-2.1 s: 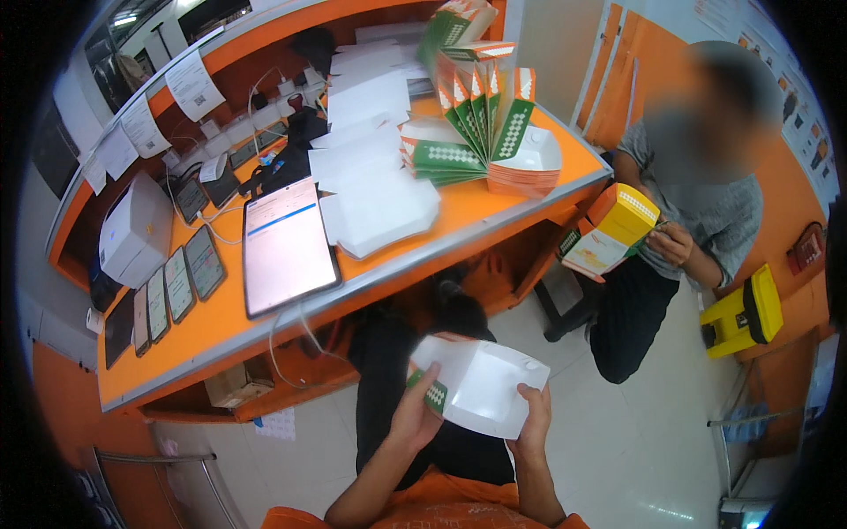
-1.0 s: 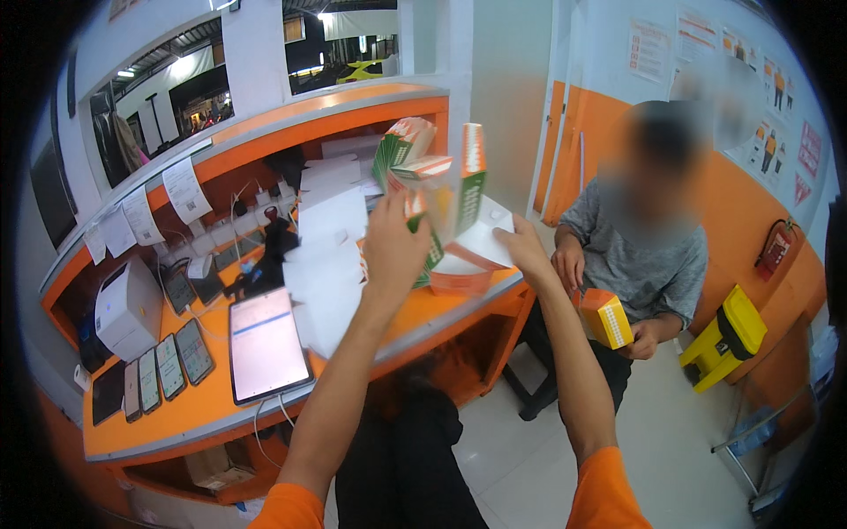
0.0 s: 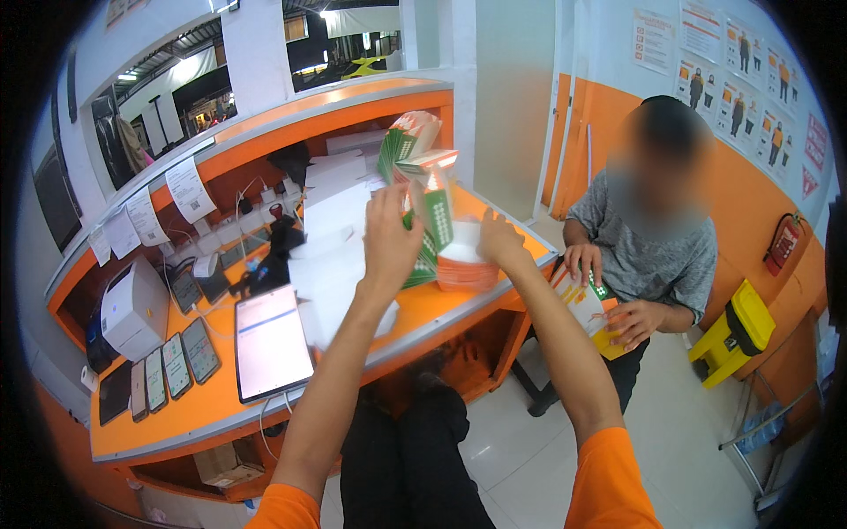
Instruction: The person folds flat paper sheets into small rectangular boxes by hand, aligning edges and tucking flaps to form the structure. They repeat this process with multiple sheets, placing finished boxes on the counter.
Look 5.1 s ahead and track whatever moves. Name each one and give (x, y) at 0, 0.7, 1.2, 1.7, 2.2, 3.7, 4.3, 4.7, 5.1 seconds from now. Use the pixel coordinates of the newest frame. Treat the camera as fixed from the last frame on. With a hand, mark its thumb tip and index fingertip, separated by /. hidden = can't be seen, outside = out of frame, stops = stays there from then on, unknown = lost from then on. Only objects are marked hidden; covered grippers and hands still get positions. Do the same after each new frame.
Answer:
folded green and orange paper box: (457, 238) (486, 234) (493, 242) stops
printed paper box sheet, white inside: (331, 283) (331, 283) (333, 290) (333, 292) (254, 310) (380, 435) (369, 448) (383, 455) (381, 469)
left hand: (417, 218)/(406, 188) (419, 266)/(409, 221) (367, 350)/(367, 314) (356, 310)/(359, 308) (321, 366)/(320, 352) (384, 502)/(373, 482) (407, 509)/(398, 505) (407, 516)/(404, 504) (401, 521)/(373, 495)
right hand: (481, 241)/(485, 220) (480, 246)/(495, 223) (523, 219)/(527, 205) (431, 310)/(427, 291) (428, 320)/(414, 307) (442, 492)/(439, 466) (450, 489)/(448, 474) (463, 499)/(461, 478) (458, 486)/(463, 460)

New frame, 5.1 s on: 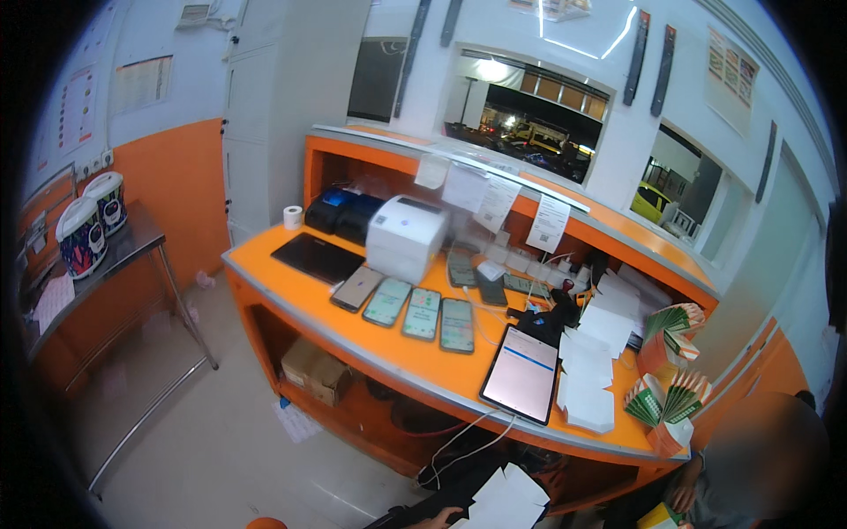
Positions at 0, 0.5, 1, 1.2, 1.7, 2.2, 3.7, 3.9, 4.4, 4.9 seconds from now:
printed paper box sheet, white inside: (504, 504) (510, 509) (503, 518) (498, 520) (490, 478) (485, 526) (509, 507) (509, 505) (507, 509) (483, 502)
left hand: outside/(471, 514) (472, 519)/(470, 494) (484, 510)/(484, 507) (490, 506)/(491, 500) (490, 505)/(492, 495) (485, 509)/(489, 499) (494, 496)/(503, 482) (494, 500)/(499, 489) (500, 525)/(503, 512) (516, 521)/(516, 516)
right hand: outside outside outside/(521, 521) outside/(522, 527) (505, 525)/(504, 512) (504, 528)/(512, 519) (533, 512)/(540, 504) (524, 515)/(533, 503) (527, 528)/(533, 515) outside/(516, 513)

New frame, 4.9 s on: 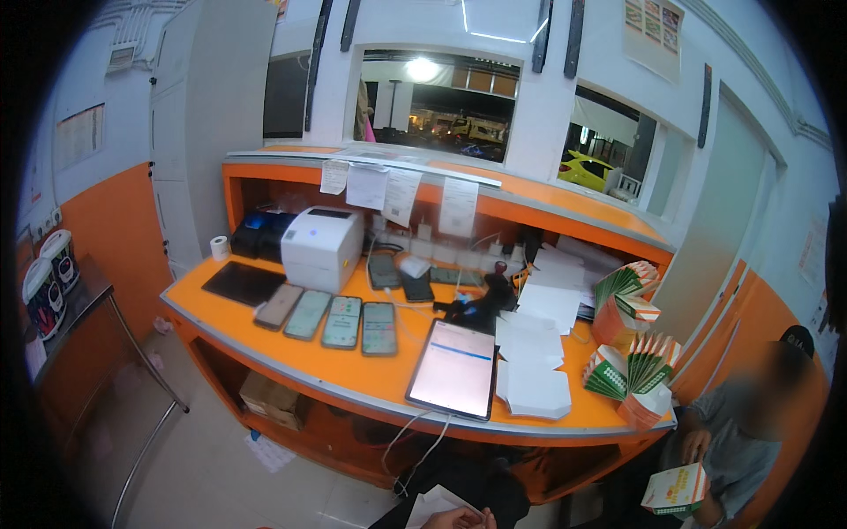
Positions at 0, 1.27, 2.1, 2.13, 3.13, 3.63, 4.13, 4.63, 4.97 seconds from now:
printed paper box sheet, white inside: (443, 508) (451, 508) (447, 510) (447, 511) (460, 511) (487, 517) (561, 503) (474, 521) (474, 521)
left hand: (484, 524)/(484, 518) (471, 524)/(478, 520) (470, 524)/(474, 518) (470, 525)/(473, 519) outside/(488, 522) (481, 509)/(482, 506) outside outside outside
right hand: outside/(483, 515) (489, 526)/(487, 521) (484, 527)/(484, 523) (485, 527)/(485, 523) outside outside/(516, 528) outside outside outside

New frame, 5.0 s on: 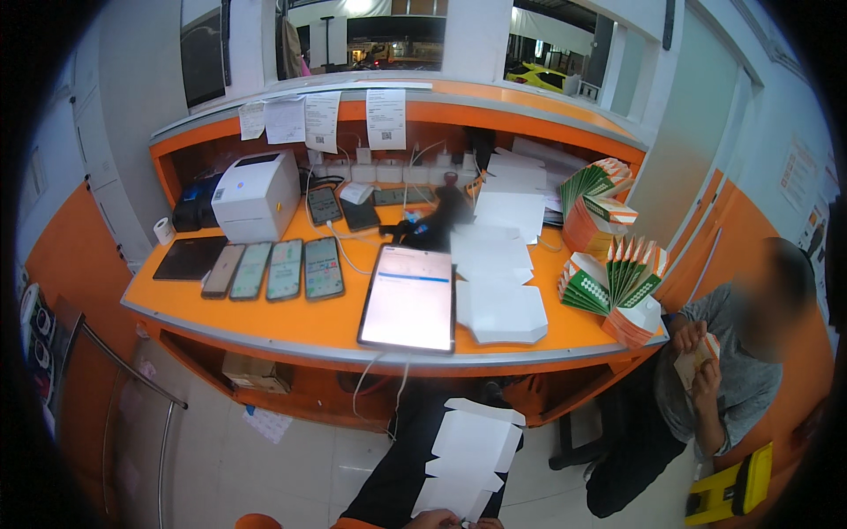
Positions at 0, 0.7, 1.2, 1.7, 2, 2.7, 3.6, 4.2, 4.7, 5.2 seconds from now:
printed paper box sheet, white inside: (467, 463) (468, 462) (468, 460) (474, 470) (474, 466) (475, 471) (475, 471) (473, 477) (466, 489) (427, 522)
left hand: (460, 526)/(457, 523) (460, 526)/(460, 522) (470, 526)/(471, 521) (438, 468)/(428, 442) (450, 477)/(442, 452) (447, 475)/(450, 460) (435, 490)/(438, 479) (438, 489)/(435, 486) (426, 500)/(426, 487) (415, 515)/(424, 500)
right hand: (472, 525)/(471, 527) (471, 526)/(470, 527) (471, 524)/(474, 526) (479, 493)/(505, 472) (488, 491)/(503, 477) (499, 485)/(500, 474) (475, 498)/(477, 491) (486, 499)/(483, 497) (479, 514)/(482, 495) outside/(464, 515)

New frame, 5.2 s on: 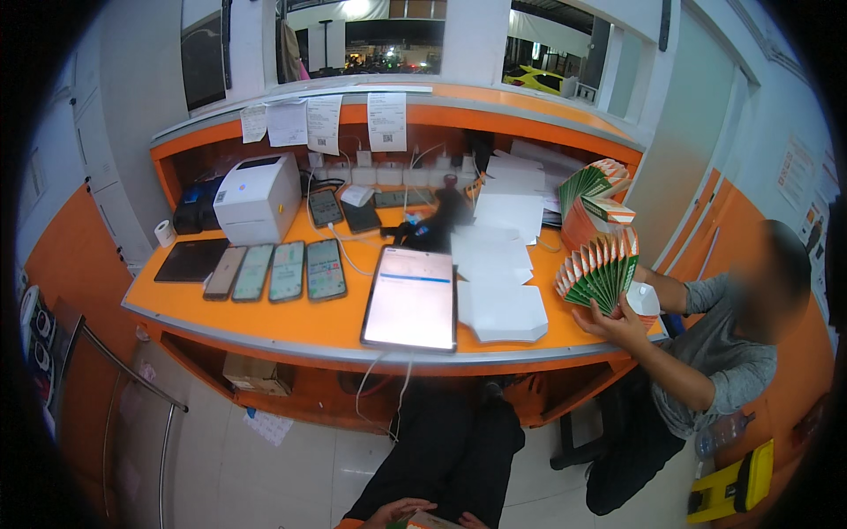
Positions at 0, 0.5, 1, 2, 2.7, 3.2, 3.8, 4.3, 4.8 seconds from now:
printed paper box sheet, white inside: (430, 521) (447, 483) (423, 482) (429, 481) (424, 481) (433, 480) (454, 469) (468, 489) (465, 486)
left hand: (418, 515)/(427, 499) (451, 506)/(457, 494) (453, 486)/(452, 470) (451, 504)/(450, 490) (443, 508)/(441, 499) (439, 511)/(436, 505) (450, 510)/(446, 506) (484, 508)/(485, 493) (483, 517)/(488, 504)
right hand: outside/(466, 515) (486, 490)/(488, 468) (472, 492)/(481, 464) (487, 483)/(486, 475) (488, 481)/(488, 475) (493, 488)/(494, 487) (493, 493)/(507, 480) (501, 500)/(506, 482) (485, 511)/(496, 494)

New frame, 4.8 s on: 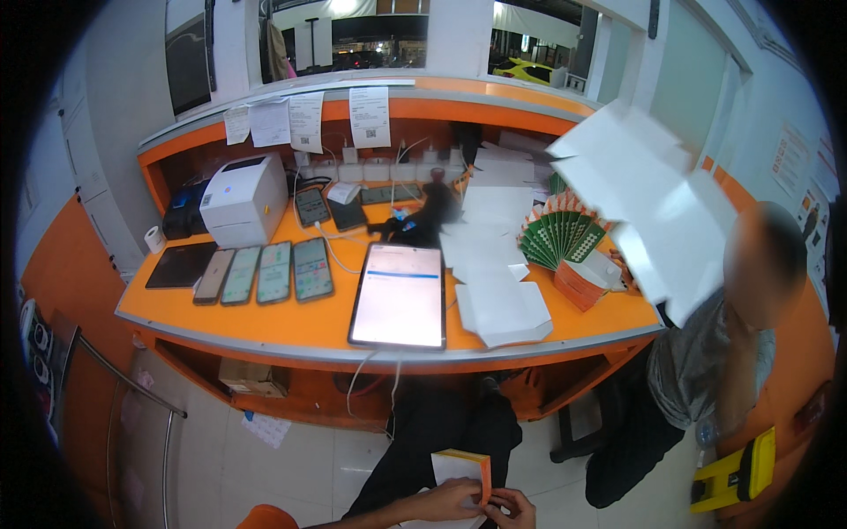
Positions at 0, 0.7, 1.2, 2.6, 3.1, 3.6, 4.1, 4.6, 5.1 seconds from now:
printed paper box sheet, white inside: (462, 484) (453, 486) (455, 485) (455, 485) (448, 485) (492, 463) (483, 482) (474, 483) (473, 487)
left hand: (482, 515)/(486, 502) (478, 506)/(477, 499) (481, 504)/(481, 500) (479, 499)/(481, 488) (484, 510)/(496, 508) (471, 446)/(465, 437) (478, 484)/(455, 473) (451, 465)/(452, 430) (457, 473)/(474, 452)
right hand: (482, 509)/(494, 491) (489, 499)/(489, 493) (491, 500)/(490, 495) (481, 503)/(488, 499) (490, 487)/(488, 480) (521, 482)/(528, 481) (488, 492)/(497, 483) (513, 472)/(533, 458) (508, 477)/(521, 465)

